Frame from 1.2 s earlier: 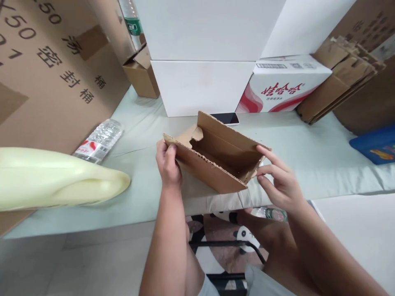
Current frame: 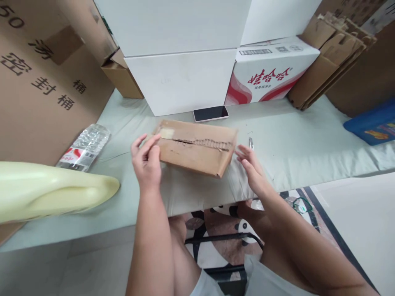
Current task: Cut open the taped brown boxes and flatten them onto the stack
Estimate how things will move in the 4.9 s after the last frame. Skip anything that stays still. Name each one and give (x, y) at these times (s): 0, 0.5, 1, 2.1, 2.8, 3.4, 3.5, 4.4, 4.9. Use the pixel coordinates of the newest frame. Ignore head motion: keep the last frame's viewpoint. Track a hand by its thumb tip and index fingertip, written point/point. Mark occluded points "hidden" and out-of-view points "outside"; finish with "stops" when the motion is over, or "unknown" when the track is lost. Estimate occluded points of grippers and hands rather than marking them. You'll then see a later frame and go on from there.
small brown taped cardboard box: (195, 148) (220, 139) (216, 146) (218, 147) (216, 148) (218, 149) (219, 150) (198, 141) (210, 142)
white utility knife: (251, 146) (251, 146) (251, 146) (309, 183) (275, 190) (276, 206) (277, 208) (247, 154) (249, 143)
right hand: (241, 162)/(237, 145) (242, 177)/(231, 153) (238, 174)/(225, 166) (267, 163)/(273, 163) (241, 174)/(234, 173) (245, 181)/(236, 181) (242, 182)/(234, 182) (255, 158)/(251, 140) (229, 166)/(233, 139)

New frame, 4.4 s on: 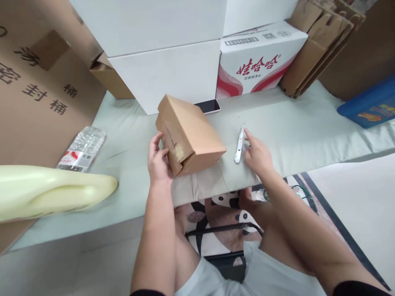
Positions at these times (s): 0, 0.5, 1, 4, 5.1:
small brown taped cardboard box: (188, 136) (200, 136) (209, 132) (194, 141) outside
white utility knife: (239, 146) (233, 140) stops
left hand: (164, 146)/(162, 134) (179, 147)/(173, 133) (182, 149)/(169, 132) unknown
right hand: (247, 149)/(242, 132) (220, 159)/(223, 131) (227, 153)/(243, 124) (268, 136)/(245, 140) (324, 136)/(331, 137)

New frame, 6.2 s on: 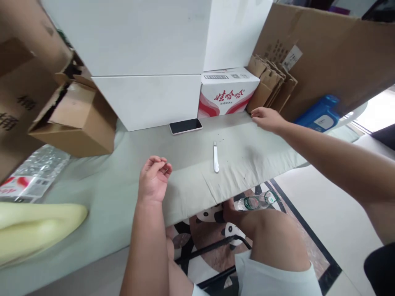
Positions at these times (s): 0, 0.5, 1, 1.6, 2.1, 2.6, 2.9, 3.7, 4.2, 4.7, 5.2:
small brown taped cardboard box: (75, 118) (76, 123) (105, 128) (189, 171) (192, 174) (170, 132) (202, 150) (193, 163) (195, 162) stops
white utility knife: (216, 157) (216, 157) (216, 157) (216, 157) (216, 157) (216, 157) (216, 157) (216, 157) (253, 158) (244, 183) (251, 190)
left hand: (167, 162)/(158, 162) (131, 171)/(126, 174) (102, 181)/(98, 183) (139, 162)/(133, 158) (165, 160)/(170, 152) (139, 157)/(156, 160) (188, 170)/(190, 180) (185, 168)/(189, 159) (185, 167)/(189, 159) (186, 165)/(192, 156) (187, 164)/(192, 157)
right hand: (253, 120)/(249, 115) (91, 151)/(70, 143) (114, 145)/(112, 119) (206, 178)/(206, 159) (225, 186)/(213, 179) (226, 188)/(205, 171) (231, 169)/(217, 159) (214, 169)/(212, 162) (249, 159)/(238, 149) (234, 181)/(235, 187) (237, 184)/(238, 192)

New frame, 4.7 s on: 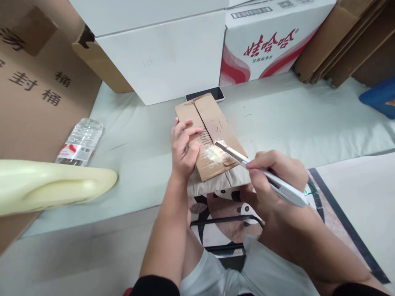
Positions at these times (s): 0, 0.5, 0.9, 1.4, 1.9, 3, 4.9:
small brown taped cardboard box: (210, 136) (211, 137) (211, 137) (211, 137) (211, 137) (192, 128) (216, 119)
white utility knife: (265, 175) (273, 187) (267, 175) (265, 177) (278, 185) (256, 129) hidden
left hand: (195, 142)/(202, 132) (196, 141)/(203, 133) (195, 142)/(202, 133) (193, 141)/(202, 133) (191, 141)/(201, 133) (169, 132)/(170, 123) (201, 145)/(189, 142)
right hand: (250, 169)/(250, 177) (254, 174)/(254, 184) (254, 168)/(252, 176) (252, 169)/(249, 178) (258, 172)/(256, 183) (244, 144)/(249, 130) (234, 144)/(241, 138)

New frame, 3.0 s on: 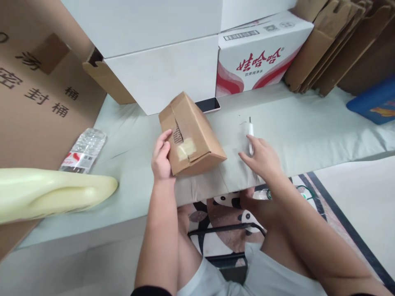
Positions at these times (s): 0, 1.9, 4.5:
small brown taped cardboard box: (190, 136) (213, 127) (214, 172)
left hand: (168, 140)/(169, 132) (198, 152)/(188, 149) (175, 154)/(170, 143)
right hand: (240, 150)/(245, 136) (230, 151)/(237, 145) (271, 133)/(252, 139)

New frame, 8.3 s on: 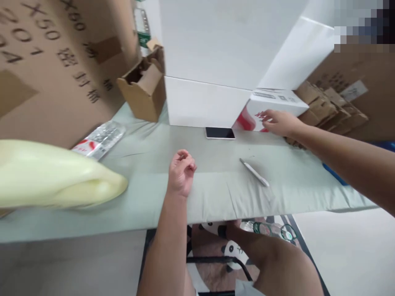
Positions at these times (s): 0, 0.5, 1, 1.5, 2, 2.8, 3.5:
small brown taped cardboard box: (145, 86) (146, 95) (169, 149) (207, 172) (207, 173) (213, 155) (226, 163)
left hand: (194, 159)/(185, 154) (152, 161)/(154, 159) (135, 167)/(134, 160) (163, 155)/(167, 160) (187, 153)/(182, 142) (176, 148)/(185, 156) (210, 162)/(209, 153)
right hand: (263, 125)/(259, 118) (141, 110)/(136, 106) (200, 173)/(189, 182) (244, 190)/(235, 185) (236, 191)/(231, 176) (250, 200)/(244, 173) (247, 185)/(238, 175)

